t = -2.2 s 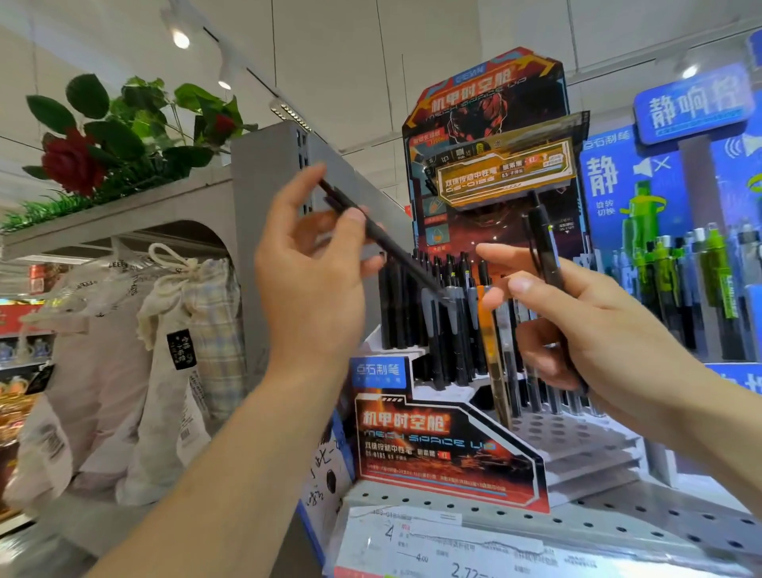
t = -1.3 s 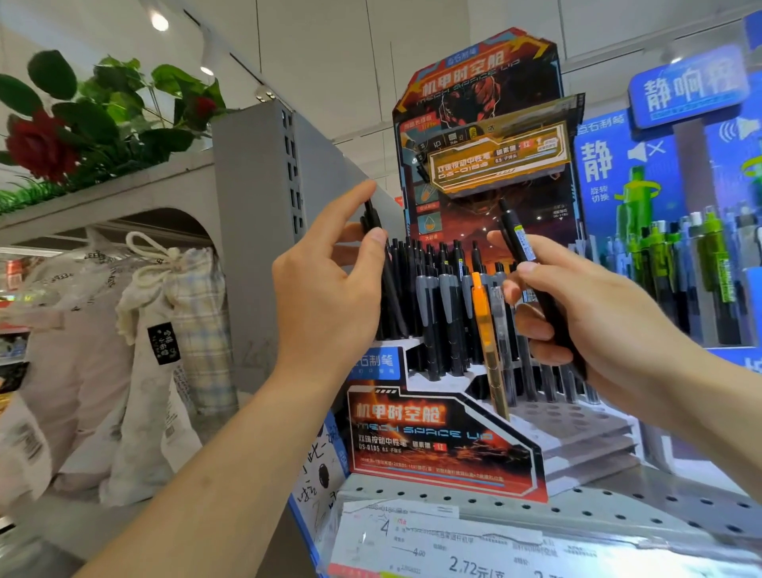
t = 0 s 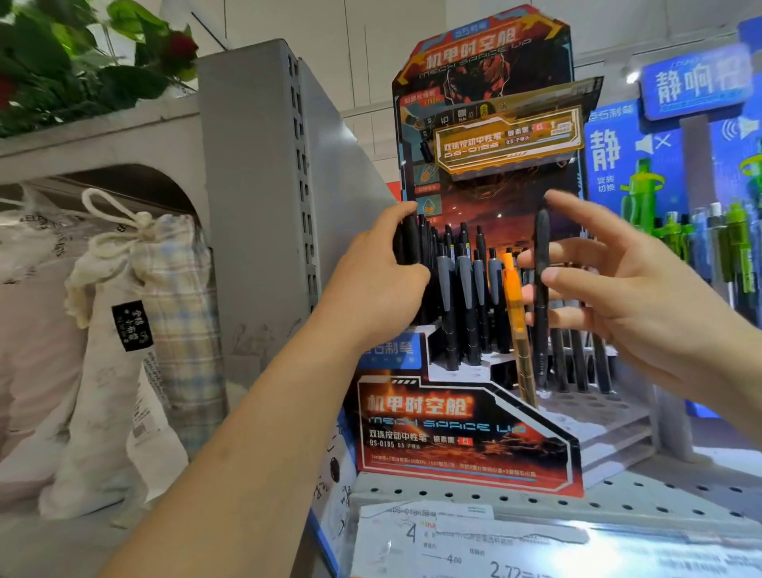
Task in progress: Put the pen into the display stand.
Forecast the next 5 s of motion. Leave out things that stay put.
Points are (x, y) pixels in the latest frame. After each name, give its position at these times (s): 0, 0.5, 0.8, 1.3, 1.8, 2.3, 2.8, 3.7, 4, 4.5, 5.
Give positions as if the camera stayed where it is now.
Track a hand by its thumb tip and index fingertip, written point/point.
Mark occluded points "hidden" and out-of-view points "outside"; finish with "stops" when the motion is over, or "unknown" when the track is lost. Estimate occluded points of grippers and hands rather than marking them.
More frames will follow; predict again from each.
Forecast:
black retractable pen: (411, 244) (401, 215) (425, 248) hidden hidden hidden hidden hidden hidden hidden hidden
black retractable pen: (542, 292) (567, 150) (527, 143) (450, 169) (498, 165) (440, 202) (382, 234) hidden hidden hidden hidden
left hand: (411, 271)/(413, 193) (410, 240)/(401, 179) (409, 234)/(425, 197) (367, 171)/(387, 164) (443, 198)/(436, 204) (393, 197)/(400, 194) (335, 198)/(328, 221) (320, 242)/(325, 166) outside/(485, 426) unknown
right hand: (531, 273)/(535, 192) (549, 163)/(595, 30) (513, 141)/(537, 12) (434, 135)/(447, 44) (485, 126)/(516, 36) (429, 169)/(450, 83) (362, 244)/(368, 184) (408, 368)/(414, 242) outside unknown

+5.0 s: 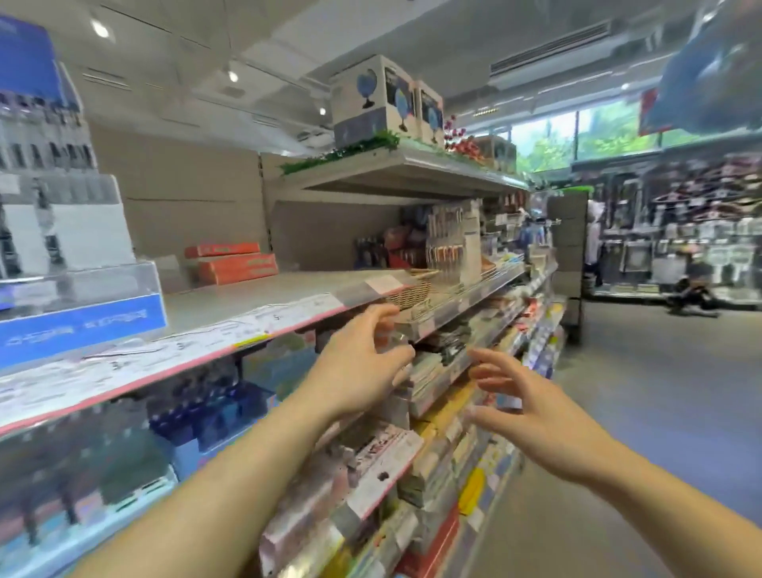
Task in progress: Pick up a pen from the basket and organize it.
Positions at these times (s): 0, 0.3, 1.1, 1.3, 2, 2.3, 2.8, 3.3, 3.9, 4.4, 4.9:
clear gel pen: hidden hidden hidden hidden (362, 298) (363, 293) (372, 278) (375, 280) (373, 280) hidden hidden
black pen with yellow label: hidden hidden hidden hidden (364, 302) (364, 302) (364, 302) (366, 300) (373, 274) stops
clear gel pen: hidden hidden hidden hidden (375, 296) (375, 296) (375, 296) (375, 296) (375, 296) (376, 297) (381, 282)
left hand: (413, 347)/(403, 308) (438, 245)/(435, 222) (378, 271)/(370, 265) (369, 291)/(360, 287) (352, 299)/(348, 302) (356, 289)/(351, 292) (359, 279)/(359, 279) (352, 302)/(346, 305) (367, 270)/(364, 265) (366, 304)/(359, 305) (370, 280)/(367, 279)
right hand: (459, 408)/(461, 345) (464, 301)/(465, 262) (408, 257)/(402, 243) (397, 266)/(384, 252) (370, 279)/(354, 273) (371, 284)/(356, 278) (370, 278)/(361, 267) (372, 278)/(355, 261) (370, 279)/(364, 273) (366, 272)/(369, 276) (369, 278)/(369, 278)

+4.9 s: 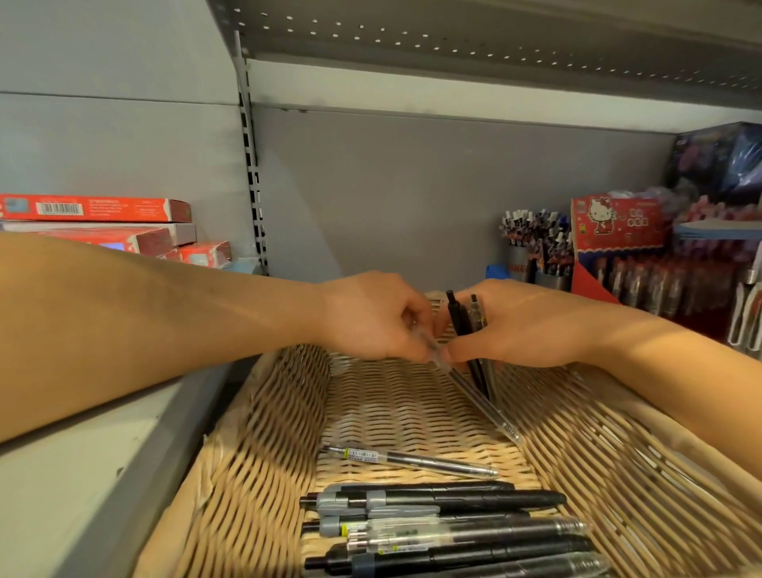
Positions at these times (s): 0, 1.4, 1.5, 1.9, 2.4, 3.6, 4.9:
clear gel pen: (408, 461) (455, 361) (457, 356) hidden hidden hidden hidden
black pen with gray clip: (417, 487) (417, 487) (417, 487) (417, 487) (424, 411) hidden hidden
black pen with gray clip: hidden hidden hidden hidden (406, 487) (434, 382) hidden
black pen with gray clip: hidden hidden hidden (450, 499) (450, 499) (450, 499) (450, 374)
left hand: (438, 355)/(432, 348) (449, 345)/(442, 314) (449, 339)/(439, 301) (400, 462)/(395, 450) (394, 406)/(387, 399) (418, 379)/(410, 368) (432, 366)/(425, 357)
right hand: (431, 353)/(437, 350) (441, 349)/(436, 332) (441, 355)/(434, 336) (444, 363)/(442, 346) (439, 359)/(446, 352) (442, 376)/(433, 357) (438, 359)/(433, 345)

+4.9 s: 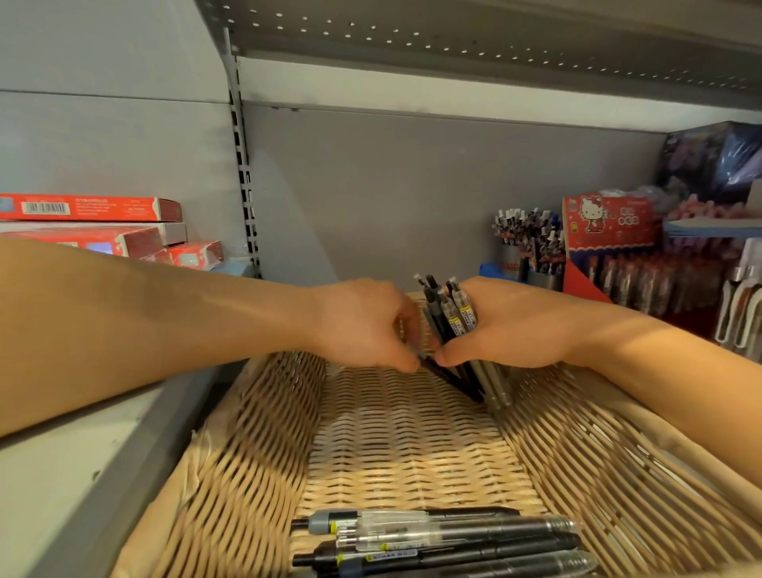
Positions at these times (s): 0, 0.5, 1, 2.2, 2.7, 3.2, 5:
bunch of black and clear pens: (466, 341) (464, 345) (465, 342) (464, 351) (464, 361) (468, 343) (469, 343)
black pen with gray clip: (405, 515) (405, 515) (402, 425) hidden hidden hidden hidden
clear gel pen: hidden hidden (425, 444) (427, 436) (439, 411) hidden hidden
left hand: (423, 365)/(416, 356) (430, 405)/(411, 405) (385, 435)/(378, 419) (409, 392)/(412, 383) (403, 395)/(397, 385) (445, 338)/(414, 341) unknown
right hand: (428, 358)/(423, 344) (435, 362)/(429, 340) (434, 361)/(425, 337) (432, 364)/(422, 343) (431, 390)/(405, 358) (433, 364)/(421, 330) (428, 357)/(422, 329)

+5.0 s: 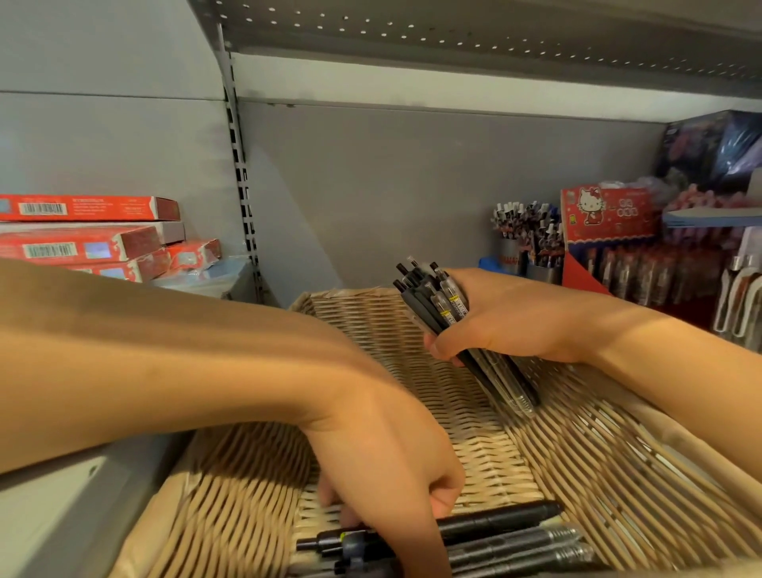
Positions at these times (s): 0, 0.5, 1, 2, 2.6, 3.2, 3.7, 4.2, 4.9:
bunch of black and clear pens: (467, 337) (468, 340) (470, 336) (480, 314) (473, 336) (470, 356) (465, 335) (471, 323) (20, 170)
black pen with gray clip: hidden hidden (451, 381) (457, 351) hidden hidden hidden hidden hidden
few black and clear pens: hidden (410, 435) (410, 435) (410, 435) (410, 435) (410, 435) (423, 414) (434, 394) outside
right hand: (426, 352)/(420, 324) (430, 356)/(422, 328) (437, 357)/(416, 323) (441, 320)/(423, 285) (439, 360)/(418, 314) (431, 383)/(404, 328) (437, 354)/(420, 311) (419, 331)/(412, 278) outside

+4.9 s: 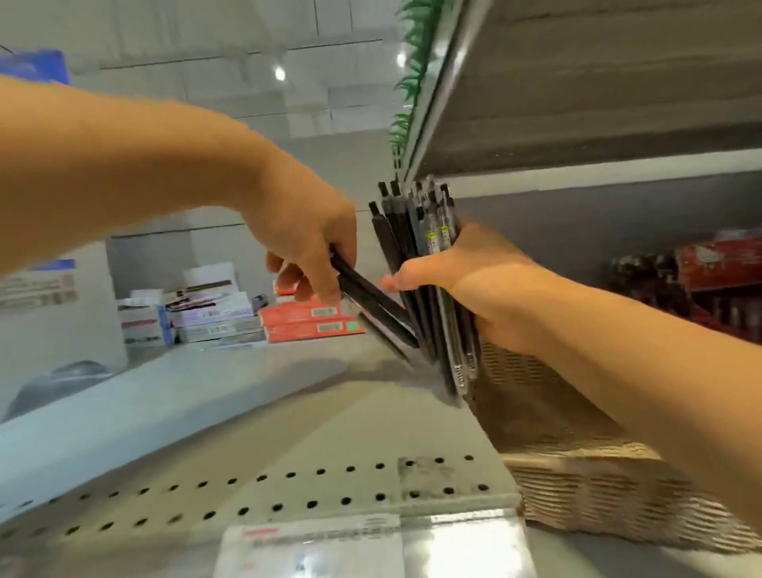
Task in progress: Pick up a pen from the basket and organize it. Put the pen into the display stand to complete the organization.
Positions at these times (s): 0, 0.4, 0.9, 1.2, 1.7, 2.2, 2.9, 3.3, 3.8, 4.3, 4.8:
bunch of black and clear pens: (431, 286) (356, 322) (363, 324) (354, 323) (351, 326) (349, 332) hidden hidden hidden hidden outside
few black and clear pens: (371, 304) (307, 322) (317, 294) hidden hidden hidden hidden hidden hidden hidden hidden
left hand: (335, 298)/(321, 295) (291, 302)/(315, 282) (332, 262)/(340, 273) (370, 269)/(359, 277) (385, 260)/(369, 262) (381, 284)/(371, 303) unknown
right hand: (384, 281)/(395, 247) (314, 324)/(316, 275) (320, 329)/(324, 281) (314, 320)/(307, 274) (311, 339)/(299, 285) (322, 364)/(305, 353) unknown

